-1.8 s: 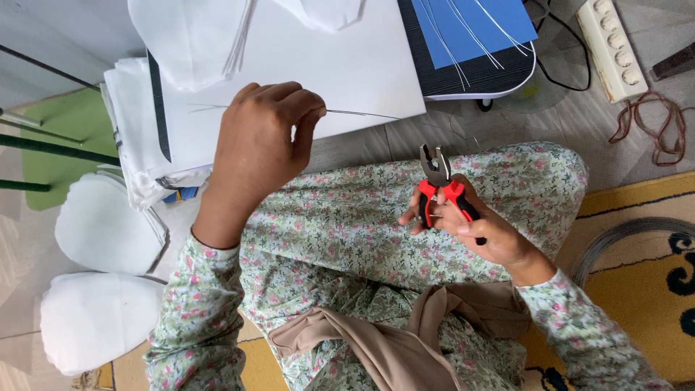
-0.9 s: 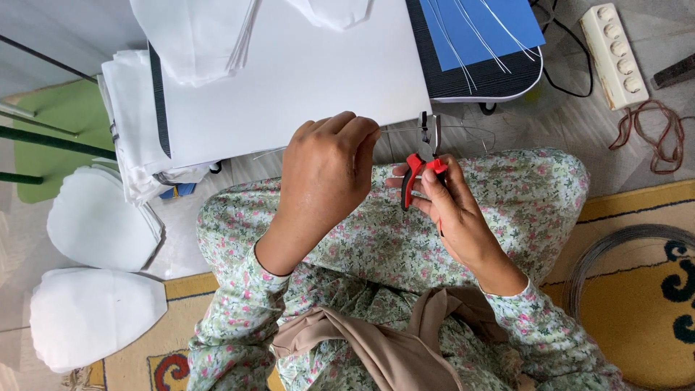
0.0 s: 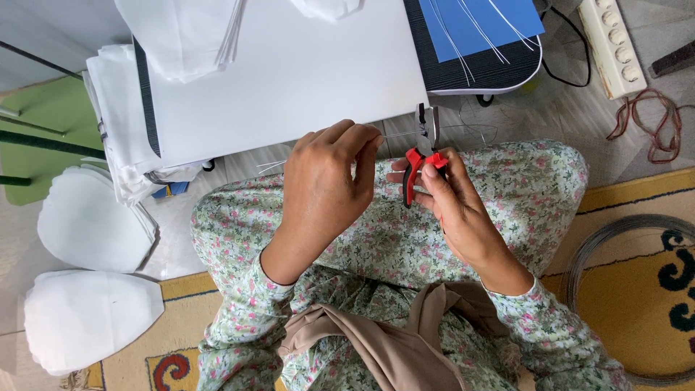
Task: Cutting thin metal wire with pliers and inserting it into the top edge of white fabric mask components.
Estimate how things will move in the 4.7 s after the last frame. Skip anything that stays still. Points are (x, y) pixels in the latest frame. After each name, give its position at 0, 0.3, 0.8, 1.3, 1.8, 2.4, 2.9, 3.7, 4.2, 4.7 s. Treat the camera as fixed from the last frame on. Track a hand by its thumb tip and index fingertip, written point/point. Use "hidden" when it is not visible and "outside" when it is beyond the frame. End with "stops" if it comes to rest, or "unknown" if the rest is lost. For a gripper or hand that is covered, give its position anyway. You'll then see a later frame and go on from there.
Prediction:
red and black pliers: (426, 155) (425, 155) (428, 156) (438, 162) (445, 171) (443, 182) (446, 178) (453, 179) (458, 168) (449, 169)
thin white metal wires: (381, 136) (381, 137) (384, 137) (391, 149) (396, 159) (394, 172) (398, 169) (399, 175) (410, 158) (402, 160)
left hand: (370, 139)/(381, 141) (370, 141)/(380, 143) (372, 142)/(383, 143) (383, 153)/(391, 153) (387, 161)/(397, 158) (371, 177)/(394, 166) (378, 175)/(399, 160) (380, 171)/(396, 167) (395, 159)/(409, 155) (386, 160)/(403, 154)
right hand: (430, 169)/(421, 160) (429, 166)/(420, 163) (432, 170)/(423, 161) (440, 179)/(427, 164) (445, 188)/(434, 183) (443, 203)/(440, 197) (439, 194)/(434, 188) (436, 197)/(453, 187) (452, 186)/(449, 173) (446, 187)/(443, 177)

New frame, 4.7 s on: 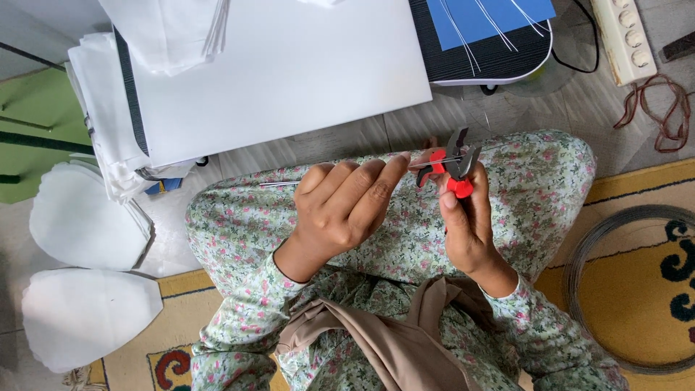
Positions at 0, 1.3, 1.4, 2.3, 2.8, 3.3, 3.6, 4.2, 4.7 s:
red and black pliers: (452, 174) (453, 177) (453, 177) (451, 170) (442, 151) (431, 157) (428, 156) (429, 169) (434, 174)
thin white metal wires: (402, 168) (405, 170) (405, 170) (402, 161) (395, 142) (390, 147) (386, 149) (391, 157) (396, 164)
left hand: (384, 168)/(403, 161) (389, 175)/(406, 162) (389, 173)/(405, 164) (388, 164)/(407, 155) (389, 146)/(401, 138) (384, 149)/(391, 144) (383, 153)/(387, 149) (387, 161)/(391, 157) (394, 167)/(397, 164)
right hand: (449, 194)/(445, 182) (449, 195)/(446, 191) (452, 196)/(449, 193) (435, 171)/(425, 178) (413, 153)/(422, 164) (406, 160)/(416, 167) (404, 161)/(409, 170) (402, 177)/(413, 189) (411, 186)/(419, 201)

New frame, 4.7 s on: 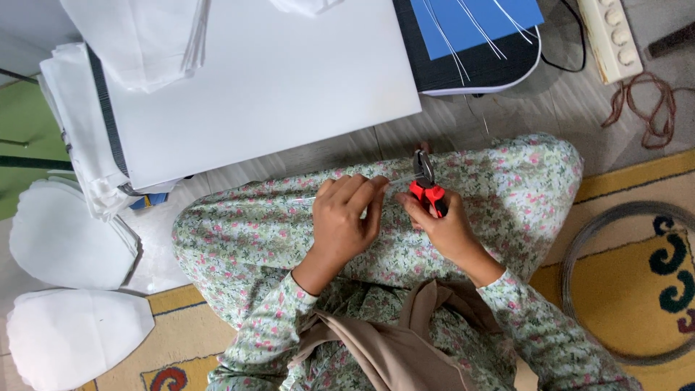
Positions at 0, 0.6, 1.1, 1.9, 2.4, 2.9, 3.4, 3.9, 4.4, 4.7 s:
red and black pliers: (426, 187) (421, 144) (406, 149) (353, 77) stops
thin white metal wires: (387, 182) (365, 131) (349, 89) (358, 77) (359, 106) (338, 132) (352, 143) (361, 150) (356, 144) (343, 151)
left hand: (384, 186)/(388, 183) (360, 137)/(365, 137) (341, 88)/(351, 97) (353, 70)/(361, 77) (346, 104)/(352, 107) (319, 147)/(331, 141) (339, 161)/(351, 149) (353, 163)/(363, 154) (351, 157)/(357, 146) (310, 163)/(340, 153)
right hand: (402, 199)/(411, 214) (416, 158)/(417, 163) (407, 158)/(403, 176) (369, 96)/(377, 72) (414, 107)/(407, 108) (386, 123)/(388, 117) (392, 122)/(396, 118) (393, 120)/(395, 117) (382, 115)/(381, 111) (379, 130)/(372, 132)

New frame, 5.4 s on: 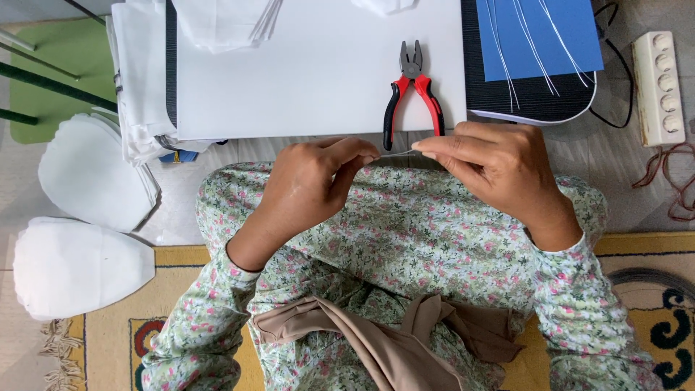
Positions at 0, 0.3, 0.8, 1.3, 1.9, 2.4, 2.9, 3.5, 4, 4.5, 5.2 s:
red and black pliers: (412, 81) (412, 81) (412, 81) (435, 70) (506, 210) (447, 211) (442, 200) (439, 199) (438, 203) (435, 205) (434, 207)
thin white metal wires: (378, 156) (371, 161) (359, 178) (358, 169) (381, 161) (389, 167) (399, 180) (399, 182) (394, 185) (394, 188) (395, 192)
left hand: (362, 158)/(377, 155) (356, 160)/(367, 159) (349, 179)/(353, 179) (348, 172)/(354, 171) (373, 159)/(374, 166) (376, 165)/(386, 167) (387, 181)/(396, 179) (386, 179)/(397, 178) (382, 183)/(390, 186) (379, 185)/(384, 189) (382, 190)/(389, 193)
right hand: (434, 148)/(417, 149) (425, 151)/(411, 154) (375, 118)/(431, 75) (438, 90)/(452, 80) (467, 245)/(496, 247) (431, 233)/(441, 233) (425, 223)/(436, 223) (418, 224)/(432, 226) (421, 222)/(436, 225) (419, 228)/(433, 230) (425, 233)/(428, 228)

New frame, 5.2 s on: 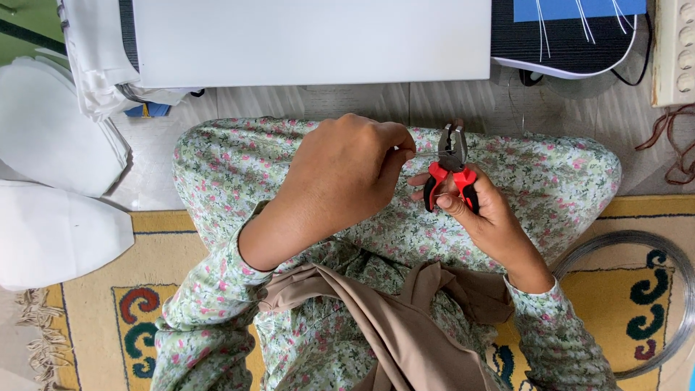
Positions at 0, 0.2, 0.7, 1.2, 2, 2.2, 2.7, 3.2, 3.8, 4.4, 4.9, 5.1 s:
red and black pliers: (451, 172) (452, 171) (452, 170) (453, 177) (447, 155) (442, 160) (459, 179) (468, 171) (467, 146) (487, 150) (470, 175) (529, 97)
thin white metal wires: (414, 154) (414, 153) (414, 153) (423, 161) (420, 143) (416, 145) (433, 160) (442, 152) (425, 126) (420, 117) (412, 93) (401, 97)
left hand: (400, 152)/(405, 156) (400, 151)/(403, 155) (397, 153)/(407, 157) (403, 160)/(414, 162) (407, 144)/(419, 141) (400, 147)/(410, 147) (417, 162)/(429, 161) (427, 153)/(441, 151) (412, 131)/(423, 131) (411, 110)/(422, 114) (409, 93)/(421, 97) (394, 99)/(401, 100)
right hand: (441, 200)/(444, 195) (441, 198)/(442, 194) (443, 193)/(437, 181) (434, 181)/(422, 185) (412, 154)/(415, 172) (411, 161)/(416, 178) (424, 184)/(429, 194) (431, 175)/(436, 187) (453, 154)/(468, 151) (480, 170)/(487, 166) (469, 192)/(493, 200) (514, 117)/(502, 103)

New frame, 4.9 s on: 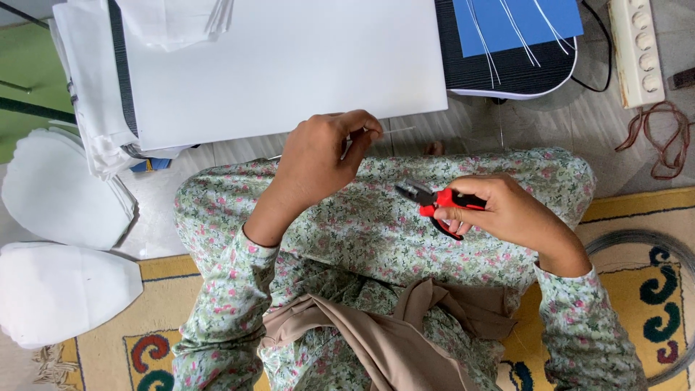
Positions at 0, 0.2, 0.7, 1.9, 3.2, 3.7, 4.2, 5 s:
red and black pliers: (434, 200) (470, 129) (403, 42) (415, 47) stops
thin white metal wires: (371, 135) (364, 138) (367, 155) (392, 124) (393, 138) (392, 137) (442, 115) (395, 161)
left hand: (368, 135)/(380, 137) (358, 141)/(365, 141) (357, 156)/(371, 163) (377, 120)/(400, 118) (384, 137)/(421, 133) (422, 150)/(427, 157) (439, 120)/(453, 115) (419, 128)/(424, 128)
right hand: (440, 215)/(463, 219) (465, 145)/(454, 133) (420, 67)/(430, 41) (449, 126)/(442, 127) (451, 141)/(451, 138) (447, 162)/(443, 163) (460, 109)/(458, 101) (450, 118)/(441, 94)

